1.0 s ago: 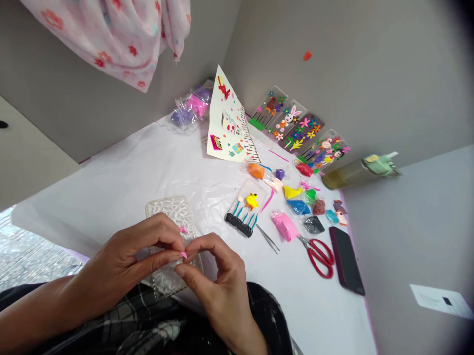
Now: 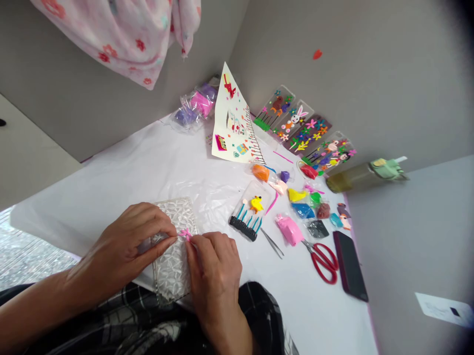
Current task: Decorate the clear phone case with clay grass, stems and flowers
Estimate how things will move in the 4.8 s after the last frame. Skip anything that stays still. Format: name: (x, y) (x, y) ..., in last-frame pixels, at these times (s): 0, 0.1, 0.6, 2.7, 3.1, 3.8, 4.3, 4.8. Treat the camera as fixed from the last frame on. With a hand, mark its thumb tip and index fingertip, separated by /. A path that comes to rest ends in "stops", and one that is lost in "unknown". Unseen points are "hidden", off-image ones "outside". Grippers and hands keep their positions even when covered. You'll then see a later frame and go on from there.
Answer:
bag of light pink clay: (290, 230) (290, 230) (290, 230) (316, 237) (358, 256) (350, 254) (374, 280) (343, 277)
left hand: (172, 232)/(175, 241) (173, 231)/(174, 241) (173, 233)/(176, 241) (266, 218)/(279, 215) (310, 239)/(339, 232) (320, 230)/(310, 227) (323, 239)/(307, 240) (298, 235)/(284, 239)
right hand: (197, 238)/(186, 252) (196, 238)/(186, 253) (196, 236)/(186, 250) (295, 234)/(320, 215) (314, 242)/(349, 233) (301, 237)/(323, 228) (330, 242)/(320, 248) (306, 236)/(299, 248)

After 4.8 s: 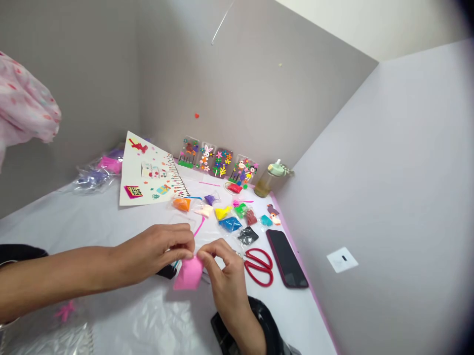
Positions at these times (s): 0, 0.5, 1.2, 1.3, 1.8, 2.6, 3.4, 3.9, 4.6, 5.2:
bag of light pink clay: (189, 273) (173, 269) (195, 257) (207, 262) (221, 273) (221, 273) (221, 273) hidden hidden hidden
bag of yellow clay: (222, 212) (222, 212) (222, 212) (222, 212) (222, 212) (214, 218) (195, 233) (182, 239) (183, 250) (182, 268)
left hand: (193, 252)/(183, 261) (186, 248)/(182, 254) (192, 223)/(189, 226) (185, 215)/(185, 217) (179, 218)/(176, 224) (184, 217)/(186, 221) (187, 238)/(168, 246) (185, 261)/(170, 266) (179, 242)/(178, 251) (182, 244)/(185, 252)
right hand: (201, 250)/(197, 265) (196, 253)/(193, 264) (211, 235)/(205, 245) (219, 236)/(215, 246) (224, 218)/(230, 214) (213, 221)/(213, 202) (189, 245)/(204, 219) (182, 248)/(183, 261) (189, 250)/(190, 259) (187, 250)/(190, 262)

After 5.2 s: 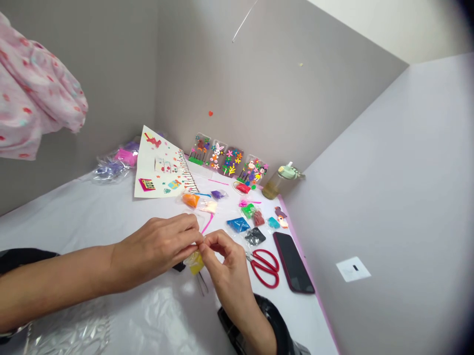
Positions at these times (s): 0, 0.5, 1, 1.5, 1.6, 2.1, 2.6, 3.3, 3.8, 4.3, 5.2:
left hand: (196, 239)/(197, 247) (191, 247)/(193, 252) (189, 243)/(190, 250) (192, 246)/(194, 250) (193, 247)/(190, 254) (192, 246)/(194, 251) (186, 243)/(189, 252) (183, 246)/(190, 254) (186, 238)/(179, 247) (184, 235)/(187, 244) (183, 246)/(189, 253)
right hand: (200, 245)/(202, 256) (198, 244)/(200, 254) (199, 245)/(198, 255) (199, 249)/(197, 260) (198, 251)/(196, 261) (198, 250)/(195, 261) (191, 258)/(190, 253) (188, 260)/(190, 252) (192, 256)/(197, 247) (191, 257)/(195, 248) (188, 261)/(192, 252)

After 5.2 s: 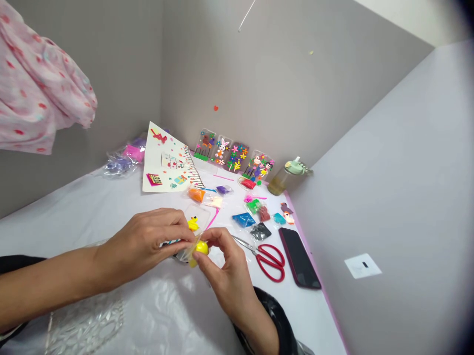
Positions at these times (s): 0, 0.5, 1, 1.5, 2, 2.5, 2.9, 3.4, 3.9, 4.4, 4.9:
bag of yellow clay: (199, 251) (197, 260) (186, 273) (170, 297) (166, 306) (165, 308) (166, 309) (165, 312) (164, 315) (165, 315) (166, 310)
tiny yellow clay ball: hidden hidden (168, 235) (142, 249) (117, 262) (91, 276) hidden hidden hidden hidden hidden
left hand: (191, 238)/(196, 245) (195, 247)/(193, 259) (173, 234)/(176, 239) (120, 240)/(134, 246) (71, 260)/(63, 278) (93, 274)/(96, 274) (87, 270)/(97, 281) (95, 272)/(103, 279) (96, 272)/(111, 274) (91, 274)/(108, 271) (83, 273)/(97, 272)
right hand: (195, 252)/(199, 244) (186, 254)/(197, 246) (180, 272)/(189, 262) (157, 301)/(168, 290) (152, 305)/(163, 294) (152, 305)/(163, 294) (151, 309)/(162, 296) (148, 310)/(162, 297) (147, 310)/(160, 299) (149, 312)/(160, 301) (160, 295)/(163, 295)

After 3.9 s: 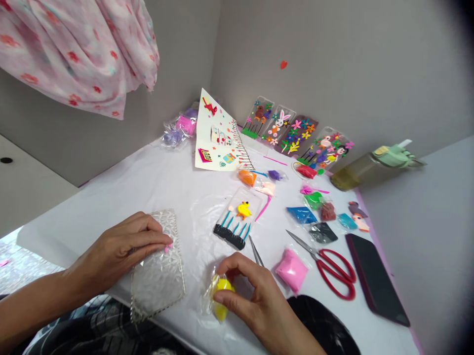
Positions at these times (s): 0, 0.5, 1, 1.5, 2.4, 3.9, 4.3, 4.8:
small pink clay flower: (167, 247) (167, 247) (167, 247) (166, 245) (192, 238) (251, 231) (250, 228) (246, 235)
bag of yellow clay: (221, 297) (221, 297) (222, 293) (223, 279) stops
left hand: (162, 241)/(173, 243) (158, 242)/(171, 242) (152, 239)/(162, 239) (164, 238)/(166, 244) (184, 229)/(188, 236) (242, 225)/(246, 231) (241, 223)/(246, 227) (241, 228)/(243, 236)
right hand: (209, 293)/(220, 284) (211, 294)/(219, 285) (220, 281)/(222, 281) (218, 273)/(216, 273) (216, 259)/(218, 248) (241, 232)/(250, 220) (242, 231)/(250, 220) (234, 238)/(244, 220)

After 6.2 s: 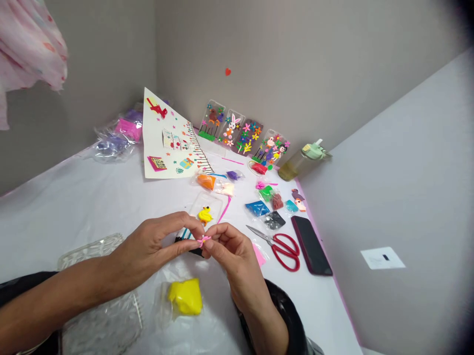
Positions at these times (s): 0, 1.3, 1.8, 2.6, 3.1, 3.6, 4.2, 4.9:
tiny yellow clay ball: hidden hidden hidden (203, 239) (202, 241) (203, 238) (201, 242) (202, 249)

